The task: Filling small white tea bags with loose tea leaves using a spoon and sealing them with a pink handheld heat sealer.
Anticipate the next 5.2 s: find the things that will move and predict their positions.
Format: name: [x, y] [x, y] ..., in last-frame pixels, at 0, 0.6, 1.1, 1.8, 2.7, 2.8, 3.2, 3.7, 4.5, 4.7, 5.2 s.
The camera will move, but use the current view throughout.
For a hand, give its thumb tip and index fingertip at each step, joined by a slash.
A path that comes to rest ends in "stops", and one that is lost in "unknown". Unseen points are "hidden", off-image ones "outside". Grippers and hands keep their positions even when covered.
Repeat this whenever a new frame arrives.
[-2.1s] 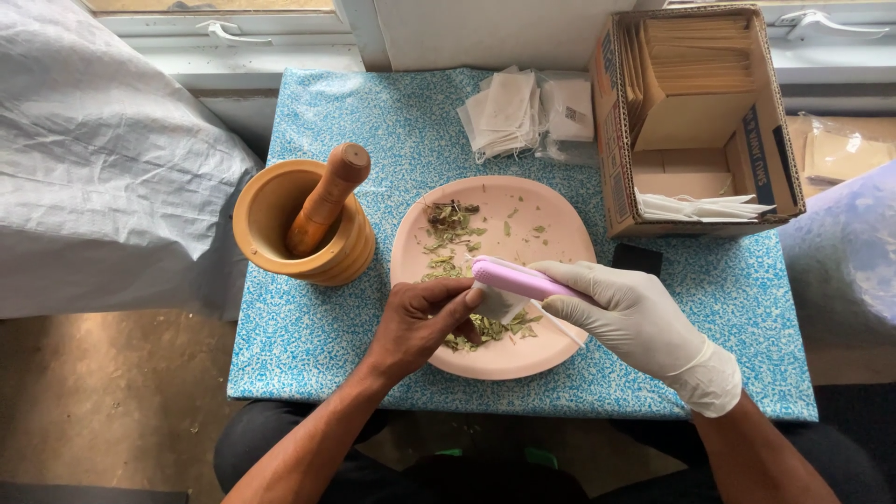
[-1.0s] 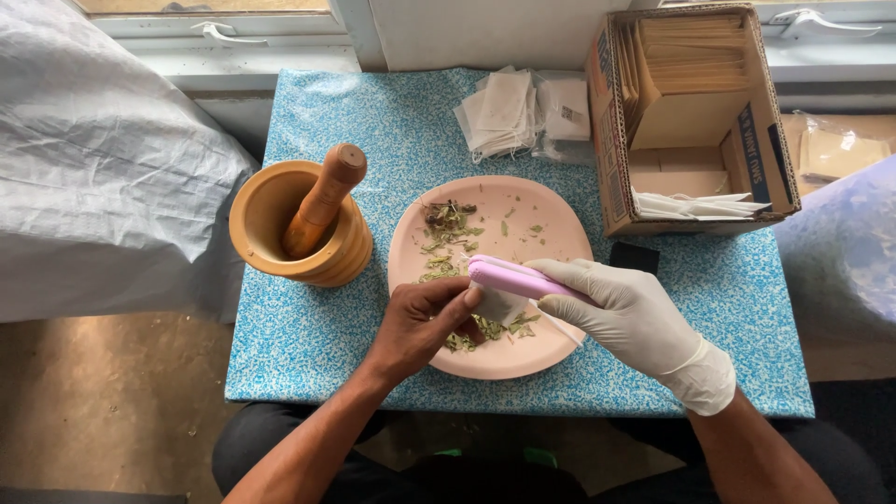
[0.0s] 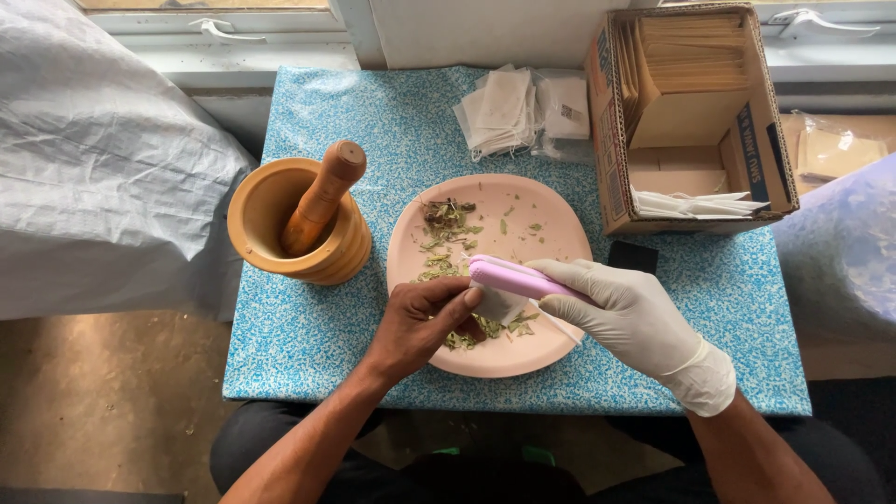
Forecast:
pink handheld heat sealer: [531, 283] [528, 283] [533, 282] [537, 282] [527, 283] [526, 283] [520, 287] [520, 287] [518, 288] [521, 290] [672, 281]
filled white tea bag: [498, 304] [497, 304] [500, 304] [499, 303] [498, 304] [498, 303] [499, 305] [500, 304] [499, 304] [498, 306] [479, 268]
left hand: [478, 294]/[491, 282] [478, 296]/[491, 284] [476, 297]/[488, 284] [477, 298]/[490, 285] [476, 297]/[490, 286] [477, 298]/[492, 287] [478, 299]/[492, 290] [478, 299]/[491, 289] [478, 298]/[492, 287] [479, 298]/[493, 288] [462, 283]/[474, 266]
right hand: [539, 298]/[529, 258] [537, 299]/[530, 259] [539, 296]/[531, 257] [541, 296]/[533, 257] [538, 295]/[528, 257] [538, 295]/[530, 258] [536, 296]/[528, 257] [539, 296]/[530, 258] [538, 296]/[529, 258] [540, 301]/[534, 258] [672, 308]/[678, 252]

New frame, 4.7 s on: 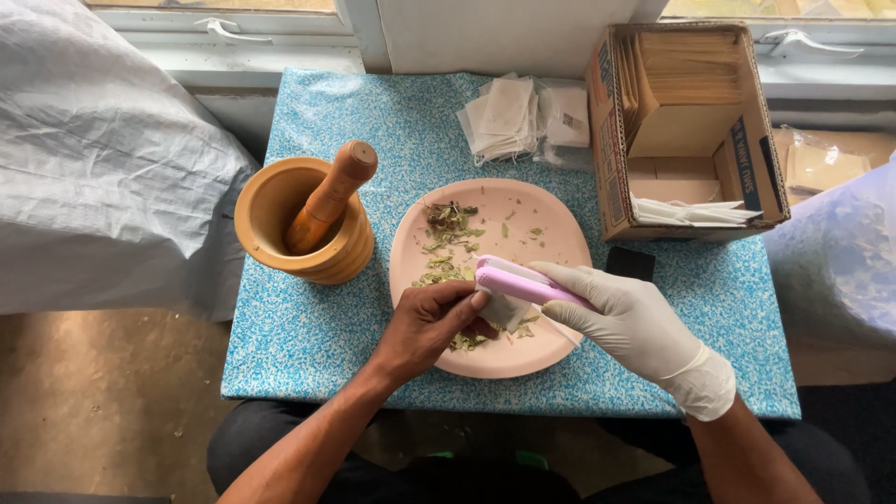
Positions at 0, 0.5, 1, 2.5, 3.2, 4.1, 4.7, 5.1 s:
pink handheld heat sealer: [536, 287] [674, 282] [762, 293] [730, 313] stops
filled white tea bag: [503, 307] [483, 269] [479, 267] [507, 288] [580, 255] [719, 192] [715, 207] [709, 210]
left hand: [484, 299]/[497, 289] [467, 284]/[478, 268] [463, 283]/[474, 267] [481, 308]/[498, 293] [474, 294]/[493, 280] stops
right hand: [544, 302]/[537, 261] [671, 311]/[676, 257] [739, 310]/[777, 279] [536, 299]/[530, 252] [615, 250]/[594, 237] [732, 181]/[738, 187] [740, 198]/[723, 206] [743, 203]/[715, 212]

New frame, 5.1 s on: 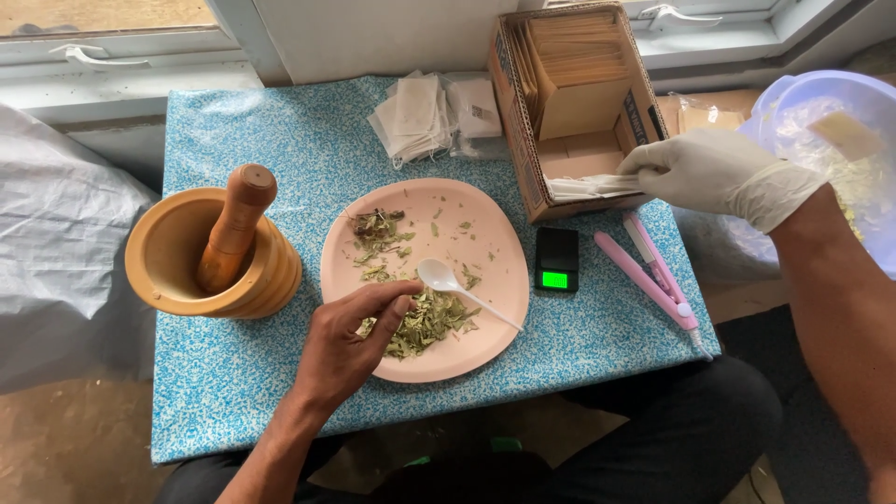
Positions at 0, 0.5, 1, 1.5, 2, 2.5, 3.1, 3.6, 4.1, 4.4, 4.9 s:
empty white drawstring tea bag: [416, 106] [416, 106] [416, 106] [416, 106] [416, 106] [416, 106] [416, 106] [416, 106] [418, 106] [421, 106] [469, 170]
left hand: [408, 307]/[420, 286] [403, 302]/[413, 283] [356, 287]/[371, 266] [364, 289]/[371, 269] [364, 285]/[363, 280] [372, 284]/[347, 322] [397, 131]/[404, 114] [409, 90]/[413, 57] [396, 79]/[396, 91] [391, 67]/[399, 78] [441, 170]/[436, 169]
right hand: [639, 172]/[619, 182] [606, 138]/[629, 171] [579, 145]/[598, 181] [605, 131]/[607, 145] [494, 263]/[489, 253] [494, 266]/[477, 259] [509, 269]/[505, 270] [519, 273]/[509, 267] [519, 272]/[509, 266] [520, 273]/[511, 268] [519, 237]/[536, 140]

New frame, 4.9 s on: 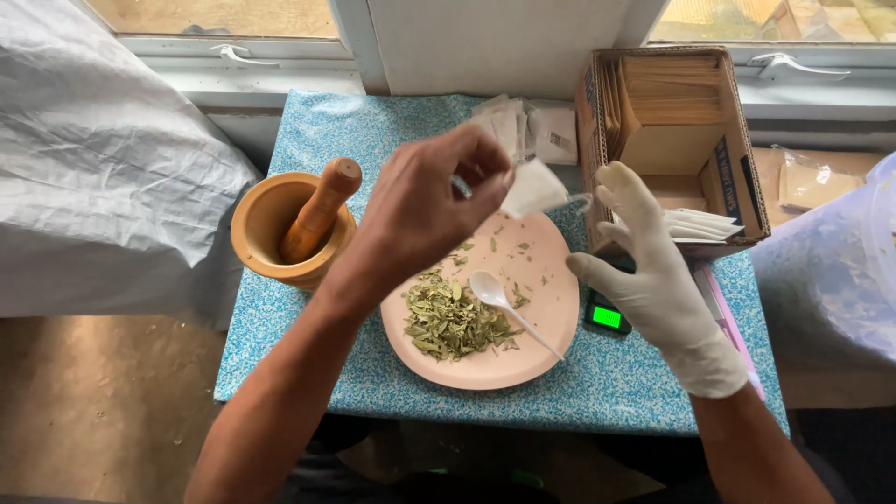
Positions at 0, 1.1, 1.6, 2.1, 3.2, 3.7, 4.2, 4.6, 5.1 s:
empty white drawstring tea bag: [532, 189] [502, 293] [491, 287] [499, 296] [493, 298] [496, 287] [506, 303] [498, 316] [501, 320]
left hand: [506, 186]/[502, 184] [483, 284]/[483, 292] [458, 268]/[473, 278] [467, 277]/[478, 278] [462, 276]/[475, 280] [480, 292]/[475, 250] [520, 334]/[520, 296] [515, 339]/[512, 280] [514, 339]/[518, 272]
right hand: [572, 262]/[606, 172] [518, 292]/[520, 299] [556, 256]/[538, 252] [535, 285]/[512, 290] [522, 291]/[505, 294] [506, 305]/[507, 306] [498, 324]/[512, 333] [517, 303]/[512, 324] [505, 317]/[513, 300]

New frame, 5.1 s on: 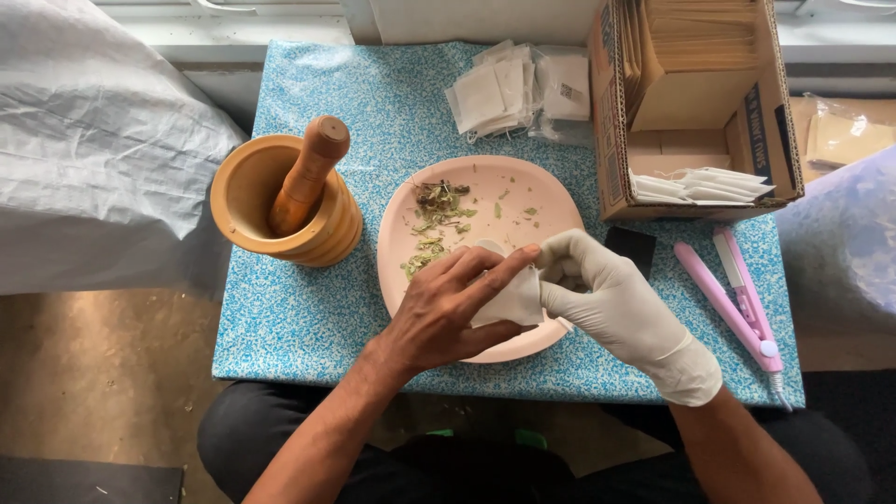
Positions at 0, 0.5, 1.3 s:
empty white drawstring tea bag: [512, 295] [505, 291] [492, 301]
left hand: [527, 316]/[533, 246] [515, 303]/[515, 225] [514, 332]/[524, 234]
right hand: [516, 291]/[525, 273] [520, 287]/[525, 280] [515, 290]/[500, 277]

